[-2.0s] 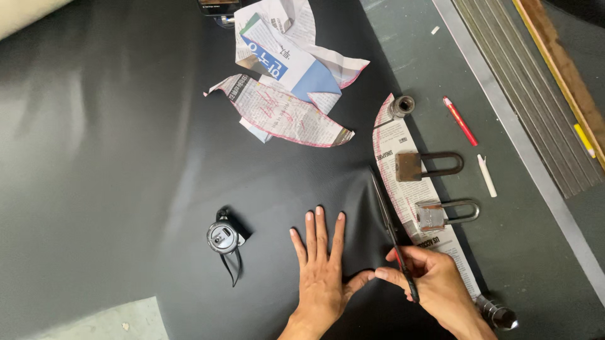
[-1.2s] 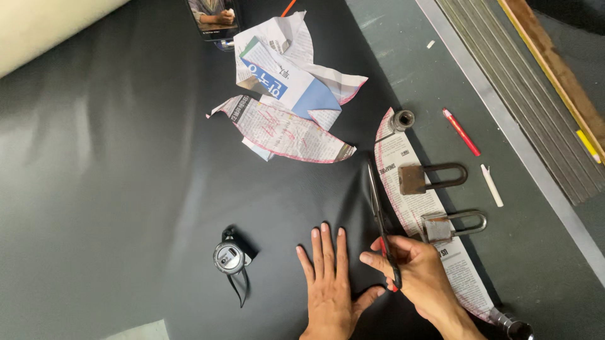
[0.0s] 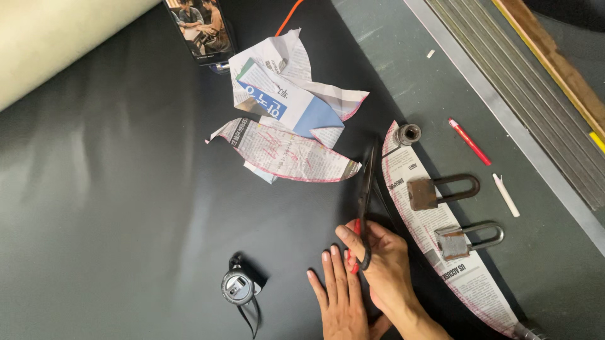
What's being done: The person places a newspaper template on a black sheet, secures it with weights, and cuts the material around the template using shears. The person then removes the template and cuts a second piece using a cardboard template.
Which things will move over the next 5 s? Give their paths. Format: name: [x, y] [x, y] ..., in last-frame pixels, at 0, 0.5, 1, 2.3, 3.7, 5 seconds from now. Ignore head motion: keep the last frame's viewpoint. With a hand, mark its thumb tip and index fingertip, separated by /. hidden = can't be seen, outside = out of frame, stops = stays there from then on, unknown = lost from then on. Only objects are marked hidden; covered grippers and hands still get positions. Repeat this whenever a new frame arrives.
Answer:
red and black shears: [362, 213] [360, 194] [364, 174] [479, 280] [593, 217] outside
large black leather sheet: [185, 198] [185, 198] [185, 198] [172, 240] outside outside
curved newspaper template: [433, 223] [433, 223] [433, 223] [433, 223] [431, 249] [426, 245]
curved black leather piece: hidden hidden hidden [392, 198] [400, 252] [394, 242]
left hand: [397, 308]/[342, 256] [363, 280]/[342, 254] [362, 276]/[344, 253] [329, 296]/[328, 268] [493, 328]/outside [480, 316]/[478, 329]
right hand: [342, 232]/[345, 233] [333, 210]/[335, 213] [330, 191]/[332, 201] [426, 279]/[423, 263] [564, 231]/[564, 184] [447, 190]/[433, 158]

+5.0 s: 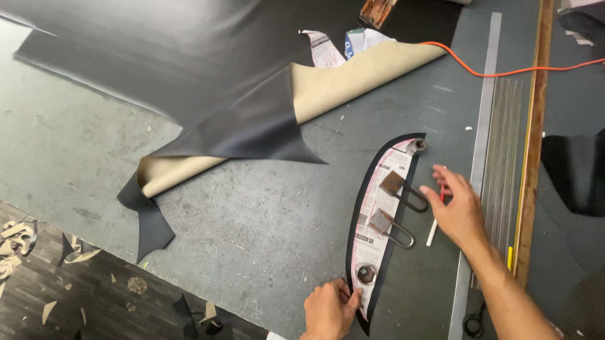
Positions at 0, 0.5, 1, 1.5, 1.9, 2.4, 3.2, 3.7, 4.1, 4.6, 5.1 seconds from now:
red and black shears: [475, 310] [475, 310] [475, 310] [475, 310] [475, 310] [475, 310] [475, 310] [475, 310] [475, 310] [457, 258] [462, 266]
curved newspaper template: [375, 222] [377, 221] [363, 227] [321, 236] [287, 223] [293, 217] [289, 210] stops
curved black leather piece: [357, 217] [358, 216] [345, 221] [323, 215] [301, 204] [305, 199] [300, 195] stops
rusty brown padlock: [399, 189] [399, 189] [392, 205] [350, 250] [314, 248] [309, 241] stops
silver padlock: [388, 226] [388, 226] [373, 239] [308, 246] [278, 226] [277, 218] stops
narrow metal socket: [417, 145] [415, 151] [416, 168] [400, 257] [356, 279] [354, 267] stops
wide metal socket: [366, 274] [366, 274] [335, 258] [257, 223] [238, 190] [240, 189] stops
left hand: [358, 292]/[348, 299] [356, 285]/[347, 291] [329, 288]/[319, 290] [247, 223]/[243, 225] [236, 183]/[232, 180] [259, 199]/[256, 182] [356, 287]/[349, 256] [353, 279]/[350, 254] [355, 280]/[349, 253] [352, 271]/[349, 245] [356, 271]/[350, 244]
right hand: [421, 193]/[434, 167] [409, 165]/[409, 142] [409, 179]/[412, 153] [392, 270]/[412, 247] [356, 305]/[372, 268] [363, 305]/[372, 269] [367, 269]/[379, 273] [366, 277]/[378, 280] [366, 282]/[379, 285] [478, 309]/[494, 301] [488, 329]/[504, 301]

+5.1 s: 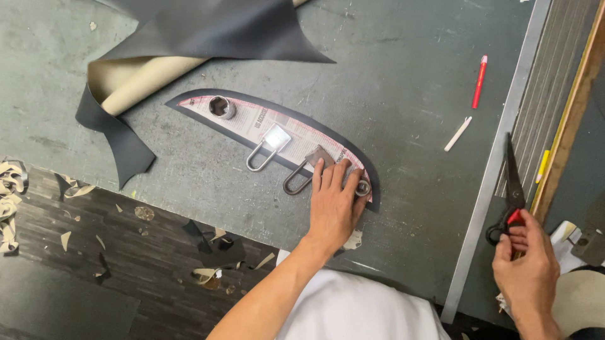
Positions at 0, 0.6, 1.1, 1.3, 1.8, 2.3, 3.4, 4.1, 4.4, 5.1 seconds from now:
red and black shears: [514, 200] [423, 268] [384, 265] [384, 261] [382, 257] [383, 259] [384, 256] stops
right hand: [500, 241]/[524, 216] [416, 307]/[418, 287] [368, 301]/[374, 286] [365, 298]/[373, 287] [364, 293]/[374, 284] [363, 293]/[374, 283] [364, 292]/[374, 283] [370, 288]/[380, 278] stops

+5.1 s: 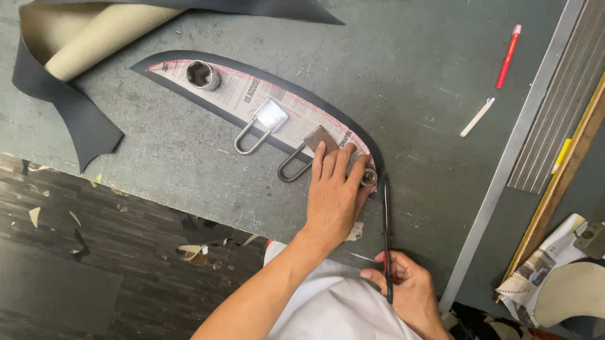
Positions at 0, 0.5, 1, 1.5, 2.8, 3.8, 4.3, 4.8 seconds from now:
red and black shears: [387, 240] [388, 241] [389, 242] [389, 240] [397, 228] [407, 212] [412, 207] [415, 205]
right hand: [365, 274]/[374, 263] [366, 275]/[375, 262] [368, 275]/[377, 264] [368, 273]/[377, 261] [382, 265]/[389, 251] [397, 251]/[403, 238] [405, 247]/[411, 233] [408, 243]/[417, 231]

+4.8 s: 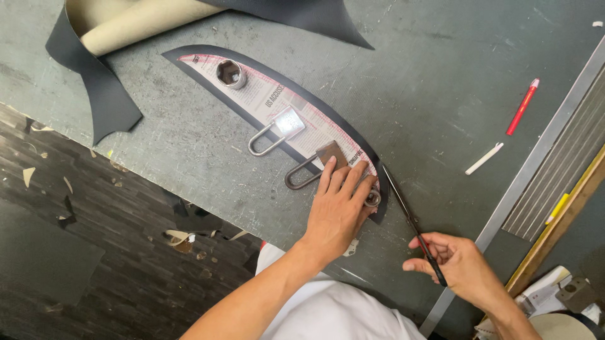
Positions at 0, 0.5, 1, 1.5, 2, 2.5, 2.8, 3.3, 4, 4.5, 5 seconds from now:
red and black shears: [415, 227] [416, 223] [415, 222] [415, 222] [425, 210] [446, 208] [449, 209] [436, 206] stops
large black leather sheet: [265, 8] [265, 8] [265, 8] [265, 8] [265, 8] [265, 8] [265, 8] [265, 8] [265, 8] [265, 8] outside
narrow metal socket: [372, 198] [372, 198] [372, 198] [372, 198] [372, 198] [372, 198] [372, 198] [372, 198] [402, 187] [414, 187] [426, 186]
wide metal socket: [231, 74] [231, 74] [231, 74] [231, 74] [231, 74] [231, 74] [231, 74] [231, 74] [328, 80] [453, 111] [453, 111]
left hand: [372, 211]/[375, 176] [371, 209]/[374, 175] [371, 209]/[375, 174] [370, 210]/[374, 175] [372, 209]/[374, 174] [378, 212]/[376, 174] [373, 224]/[373, 180] [218, 90]/[198, 40] [317, 93]/[328, 61] [413, 97]/[440, 62] [323, 37]/outside
right hand: [403, 264]/[413, 253] [404, 261]/[414, 248] [404, 260]/[412, 246] [404, 258]/[411, 244] [411, 244]/[422, 231] [428, 244]/[452, 225] [440, 248]/[465, 219] [400, 225]/[424, 207] [390, 196]/[409, 186] [392, 185]/[414, 173] [324, 164]/[336, 142]

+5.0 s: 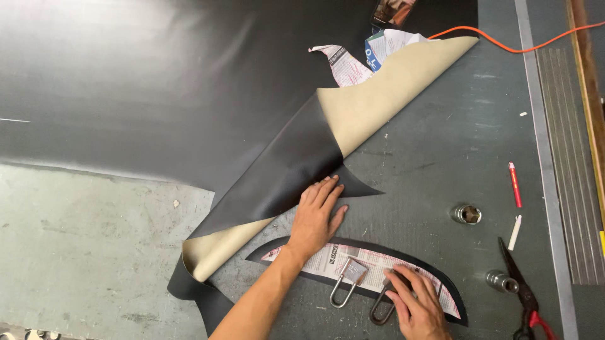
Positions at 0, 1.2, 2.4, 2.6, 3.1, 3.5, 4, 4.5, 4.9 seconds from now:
large black leather sheet: [222, 104] [221, 124] [221, 116] [218, 112] [208, 115] [221, 117] [193, 128] stops
curved newspaper template: [367, 269] [367, 269] [376, 312] [387, 315] [378, 302] [423, 302] [426, 339] [323, 169] [328, 178]
curved black leather piece: [371, 246] [371, 246] [375, 287] [370, 296] [373, 277] [412, 275] [405, 314] [326, 208] [331, 219]
rusty brown padlock: [389, 297] [443, 266] stops
silver padlock: [351, 278] [396, 232] [379, 209] stops
left hand: [345, 208]/[341, 185] [343, 215]/[340, 194] [363, 309]/[361, 282] [359, 313]/[357, 299] [341, 296]/[343, 278] [388, 322]/[386, 310] [408, 339]/[434, 309] [330, 201]/[330, 182] [330, 219]/[322, 196]
right hand: [389, 296]/[389, 271] [396, 227]/[405, 206] [407, 223]/[402, 200] [444, 205]/[448, 191] [394, 215]/[396, 193] [411, 223]/[407, 199] [468, 213]/[474, 191] [509, 196]/[516, 192] [499, 202]/[511, 192]

